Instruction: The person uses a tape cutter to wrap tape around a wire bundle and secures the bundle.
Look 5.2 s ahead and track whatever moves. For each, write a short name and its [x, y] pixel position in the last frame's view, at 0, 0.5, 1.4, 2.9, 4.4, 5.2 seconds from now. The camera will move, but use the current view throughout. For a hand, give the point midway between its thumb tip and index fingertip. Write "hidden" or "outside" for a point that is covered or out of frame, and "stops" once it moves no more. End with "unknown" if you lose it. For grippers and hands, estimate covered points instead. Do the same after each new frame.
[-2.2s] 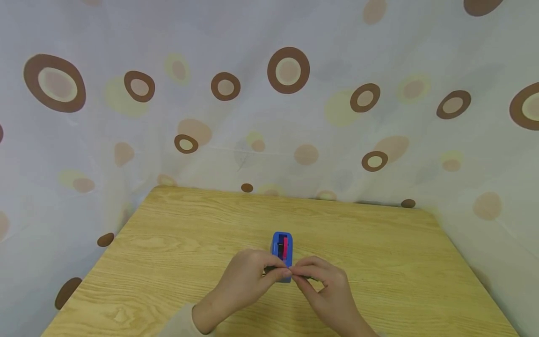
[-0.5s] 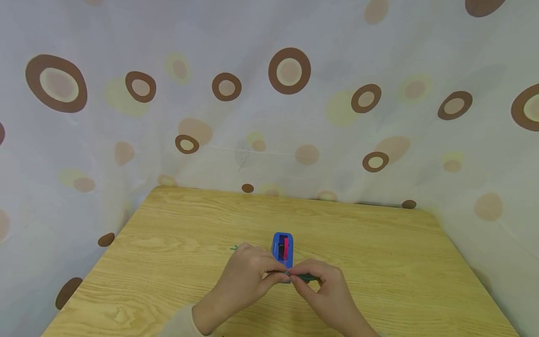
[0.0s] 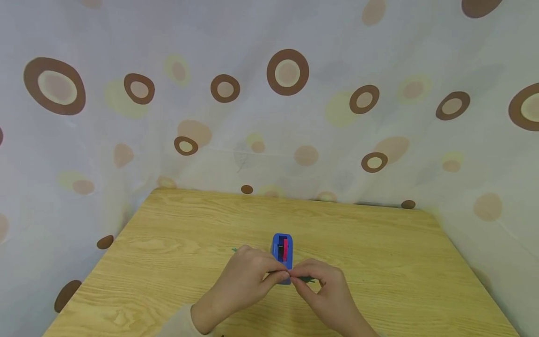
green wire bundle: [287, 274] [287, 275] [286, 278] [283, 308] [277, 334] [275, 335]
left hand: [294, 272] [295, 273] [293, 276] [285, 304] [276, 329] [279, 333]
right hand: [294, 273] [293, 274] [294, 274] [295, 304] [292, 330] [292, 333]

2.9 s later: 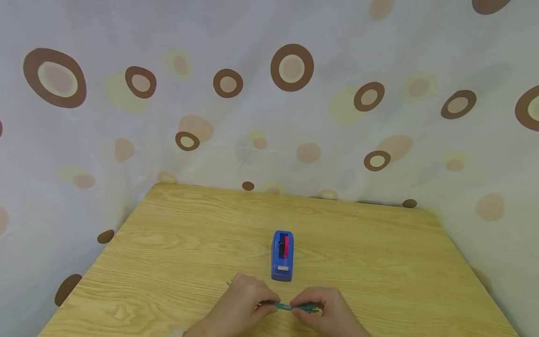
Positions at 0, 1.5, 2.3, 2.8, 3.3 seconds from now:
green wire bundle: [284, 306] [278, 331] stops
left hand: [286, 301] [277, 326] [279, 331] [276, 327] [274, 325]
right hand: [296, 302] [293, 328] stops

